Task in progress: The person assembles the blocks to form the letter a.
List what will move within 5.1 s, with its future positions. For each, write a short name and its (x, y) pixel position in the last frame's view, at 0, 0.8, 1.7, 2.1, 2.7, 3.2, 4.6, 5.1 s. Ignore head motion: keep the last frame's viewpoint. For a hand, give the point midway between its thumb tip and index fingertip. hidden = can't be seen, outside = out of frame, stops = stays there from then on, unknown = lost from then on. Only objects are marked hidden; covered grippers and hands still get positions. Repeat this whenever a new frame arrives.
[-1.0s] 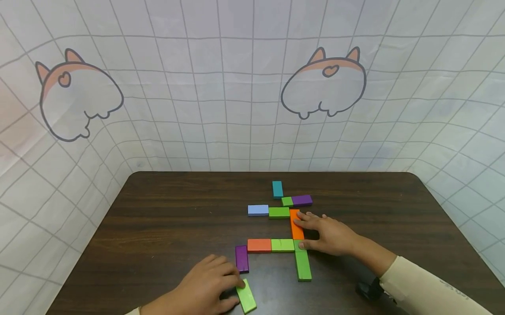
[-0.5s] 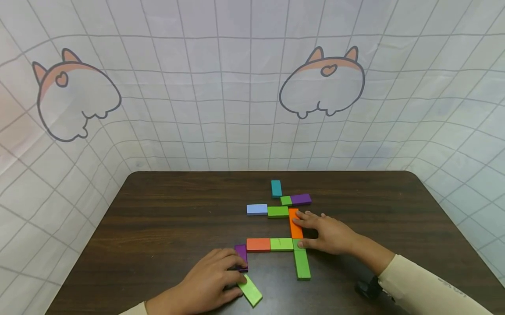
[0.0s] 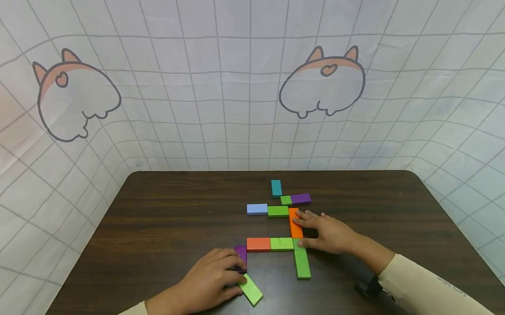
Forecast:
violet rectangular block: (301, 199) (301, 199) (301, 199) (301, 199) (301, 199) (301, 200) (296, 246) (290, 267)

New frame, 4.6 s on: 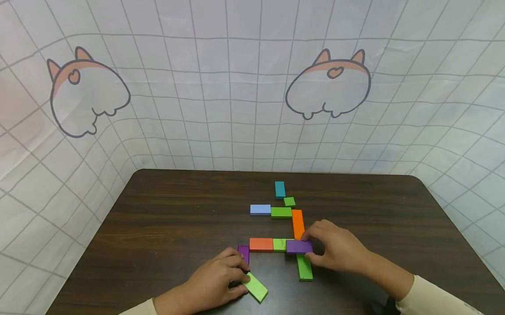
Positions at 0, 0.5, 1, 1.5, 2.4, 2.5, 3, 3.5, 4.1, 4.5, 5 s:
violet rectangular block: (299, 247) (293, 267) (290, 278) (287, 287) (284, 295) stops
small green square block: (290, 201) (290, 201) (290, 201) (290, 201) (290, 201) (290, 201) (290, 201) (290, 201) (289, 201) (292, 200) (302, 202)
right hand: (303, 246) (295, 264) (292, 275) (289, 284) (286, 292) (285, 290) (293, 247) (293, 213) (290, 200) (293, 199) (303, 202)

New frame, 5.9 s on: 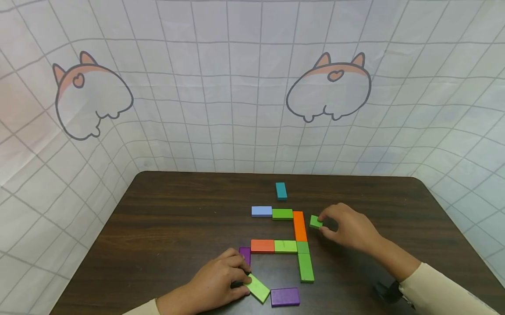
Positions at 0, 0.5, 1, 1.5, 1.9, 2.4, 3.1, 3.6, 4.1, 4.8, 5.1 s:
small green square block: (316, 222) (317, 238) (315, 258) (313, 278) (310, 289) (309, 293) stops
right hand: (317, 223) (319, 240) (318, 259) (314, 278) (311, 290) (309, 296) (307, 293) (309, 243) (299, 205) (285, 195) (281, 195)

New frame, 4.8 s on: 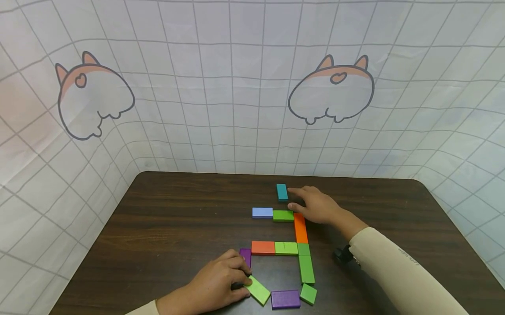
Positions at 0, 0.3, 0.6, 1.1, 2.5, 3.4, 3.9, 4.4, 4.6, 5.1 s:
teal rectangular block: (282, 192) (283, 193) (283, 193) (296, 197) (319, 206) (329, 241) (331, 259) (332, 280) (332, 287) (336, 298)
right hand: (286, 196) (282, 196) (282, 197) (292, 200) (319, 205) (327, 239) (329, 257) (328, 278) (329, 286) (333, 297)

